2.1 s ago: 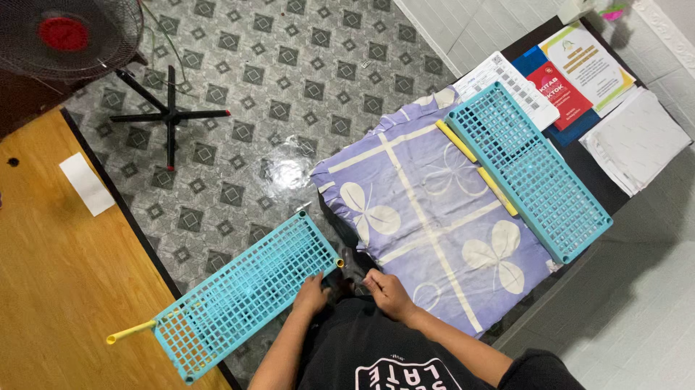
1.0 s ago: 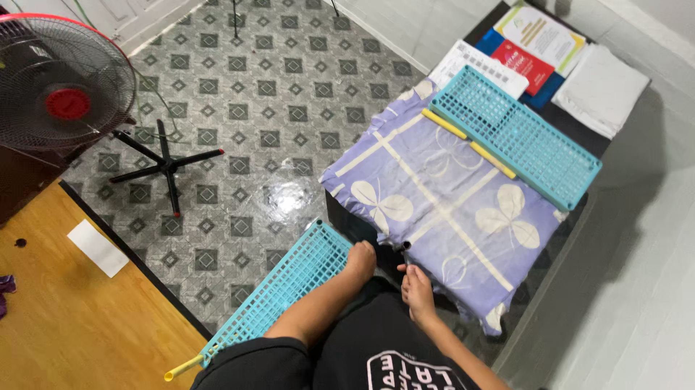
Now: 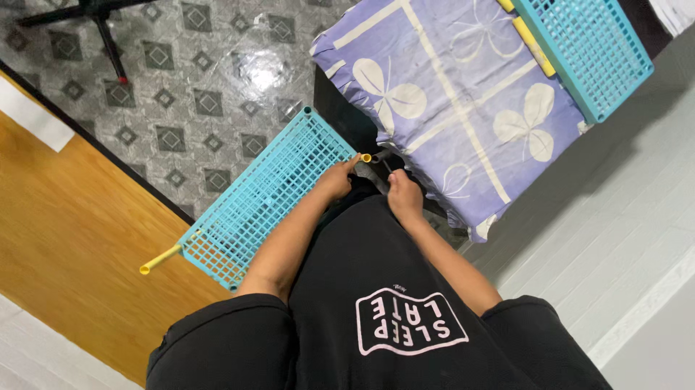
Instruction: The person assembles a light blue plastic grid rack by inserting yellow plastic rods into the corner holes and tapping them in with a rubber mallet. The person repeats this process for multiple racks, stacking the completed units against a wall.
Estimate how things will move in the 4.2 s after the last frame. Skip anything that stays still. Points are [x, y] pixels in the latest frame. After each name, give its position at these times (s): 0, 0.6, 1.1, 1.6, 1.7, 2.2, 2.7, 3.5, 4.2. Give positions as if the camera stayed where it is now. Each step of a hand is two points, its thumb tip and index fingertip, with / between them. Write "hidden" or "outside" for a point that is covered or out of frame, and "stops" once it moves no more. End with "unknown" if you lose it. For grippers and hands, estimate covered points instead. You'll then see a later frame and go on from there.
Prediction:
black T-shaped tapping tool: [381, 159] [373, 154] [366, 162] [375, 168] [375, 159] [380, 148] [378, 156] [377, 158] [323, 188]
left hand: [347, 180]/[360, 153] [344, 182]/[358, 153] [346, 177]/[356, 156] [318, 173]/[323, 165] [323, 177]/[327, 168] [361, 183]/[358, 157] [365, 175]/[366, 153] [366, 174]/[365, 153] [191, 239]/[178, 235]
right hand: [392, 173]/[392, 176] [384, 174]/[386, 173] [382, 180]/[385, 184] [385, 176]/[387, 178] [390, 169]/[391, 171] [396, 160]/[397, 159] [393, 160]/[394, 163] [392, 159]/[396, 162] [344, 185]/[350, 184]

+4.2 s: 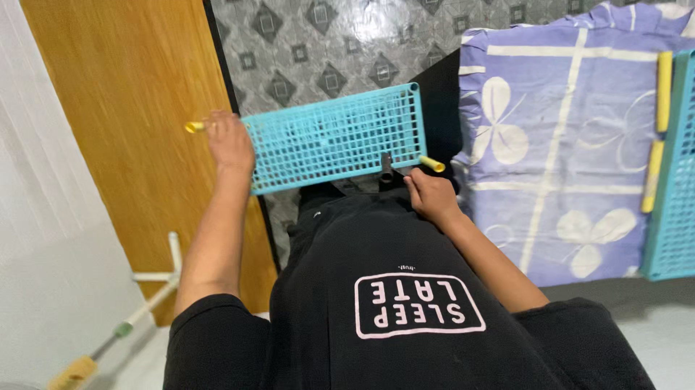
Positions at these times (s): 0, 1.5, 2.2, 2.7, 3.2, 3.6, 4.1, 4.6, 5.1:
black T-shaped tapping tool: [388, 168] [351, 170] [343, 170] [233, 193] [236, 208] [244, 178] [233, 183] [231, 186] [243, 178]
yellow plastic rod: [200, 127] [224, 187] [230, 179] [218, 193] [221, 194] [222, 199] [223, 207] [224, 209] [202, 179]
left hand: [243, 129]/[234, 117] [220, 200]/[217, 200] [234, 191]/[234, 190] [229, 196]/[226, 188] [229, 192]/[225, 184] [232, 203]/[229, 192] [223, 208]/[233, 200] [223, 209]/[232, 201] [209, 186]/[211, 178]
right hand: [408, 178]/[413, 181] [354, 183]/[362, 183] [350, 183]/[355, 182] [256, 197]/[265, 199] [253, 218]/[255, 224] [256, 198]/[257, 201] [240, 202]/[241, 206] [234, 205]/[237, 203] [244, 200]/[246, 200]

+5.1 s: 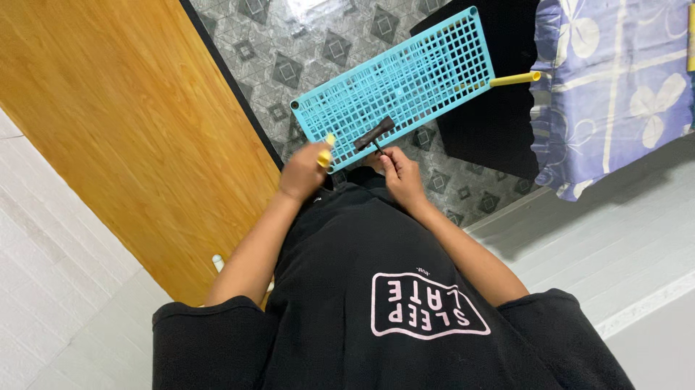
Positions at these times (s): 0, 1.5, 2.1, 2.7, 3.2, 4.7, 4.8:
black T-shaped tapping tool: [375, 134] [312, 107] [342, 100] [371, 102] [319, 92] [375, 129] [376, 128]
yellow plastic rod: [326, 152] [296, 112] [294, 106] stops
left hand: [329, 159]/[330, 150] [298, 114]/[296, 99] [302, 105]/[294, 95] stops
right hand: [383, 156]/[381, 157] [330, 124]/[331, 120] [359, 118]/[357, 112] [384, 123]/[382, 120] [338, 108]/[341, 108] [389, 145]/[391, 141] [392, 146]/[390, 141]

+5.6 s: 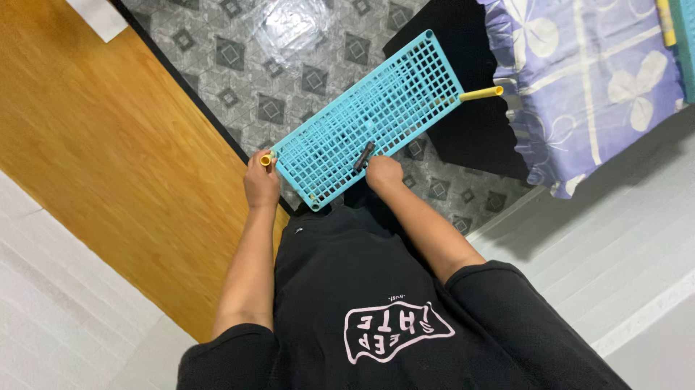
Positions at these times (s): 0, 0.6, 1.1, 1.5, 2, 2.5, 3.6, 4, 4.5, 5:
black T-shaped tapping tool: [365, 157] [362, 149] [429, 123] [476, 70] outside outside outside outside [469, 3] [513, 22]
light blue grid rack: [368, 121] [368, 116] [386, 84] [386, 84] [386, 84] [386, 84] [386, 84] [386, 84] [386, 84] [392, 91]
yellow plastic rod: [267, 160] [273, 74] [416, 20] [434, 15] [447, 18] stops
left hand: [272, 159]/[267, 152] [275, 81]/[270, 70] [417, 20]/[414, 10] [437, 19]/[435, 7] [449, 20]/[449, 10] [446, 19]/[447, 7] [443, 25]/[443, 13] [442, 21]/[445, 7] [444, 20]/[444, 7] [427, 50]/[419, 27]
right hand: [374, 169]/[375, 170] [363, 168]/[365, 169] [444, 139]/[437, 145] [491, 87]/[481, 91] [511, 8]/[505, 7] [507, 5]/outside [489, 12]/[487, 12] [488, 7]/[486, 0] [485, 22]/[484, 17] [525, 39]/[523, 38]

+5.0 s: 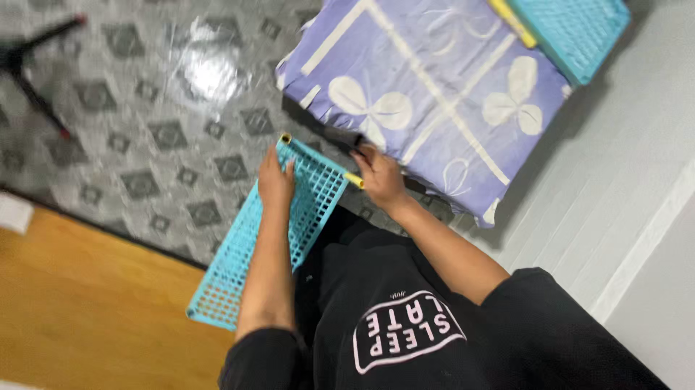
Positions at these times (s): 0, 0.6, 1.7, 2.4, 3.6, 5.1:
black T-shaped tapping tool: [344, 140] [463, 198] [421, 105] stops
yellow plastic rod: outside outside outside outside [414, 20] [291, 284]
left hand: [292, 162]/[274, 145] [282, 271]/[280, 239] [334, 241]/[317, 233] [339, 237]/[328, 232] [329, 260]/[316, 258] [273, 286]/[265, 270]
right hand: [359, 157]/[359, 152] [454, 205]/[445, 208] [444, 95]/[448, 98] [450, 66]/[454, 65] [415, 41]/[426, 29] [422, 108]/[438, 100]

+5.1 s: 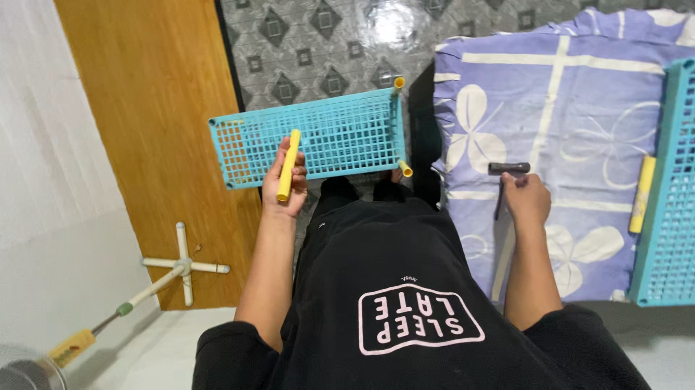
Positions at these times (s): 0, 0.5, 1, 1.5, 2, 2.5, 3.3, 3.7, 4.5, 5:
black T-shaped tapping tool: [508, 171] [512, 167] [517, 132] [412, 79] [411, 76] [402, 77] [427, 168] [418, 176] stops
yellow plastic rod: [289, 166] [218, 172] [204, 174] [277, 182] [315, 206] [311, 227] [283, 211] [263, 234] [255, 233] [256, 234]
left hand: [278, 152]/[286, 138] [223, 176]/[221, 149] [208, 181]/[223, 172] [279, 189]/[287, 189] [318, 216]/[312, 222] [313, 235]/[312, 245] [284, 220]/[281, 231] [266, 240]/[263, 253] [257, 239]/[257, 249] [257, 241]/[256, 251]
right hand: [504, 175]/[521, 184] [501, 176]/[511, 185] [521, 140]/[505, 141] [418, 94]/[417, 84] [416, 93]/[416, 84] [410, 92]/[410, 83] [427, 189]/[428, 173] [421, 199]/[423, 181] [415, 199]/[420, 184] [415, 196]/[420, 181]

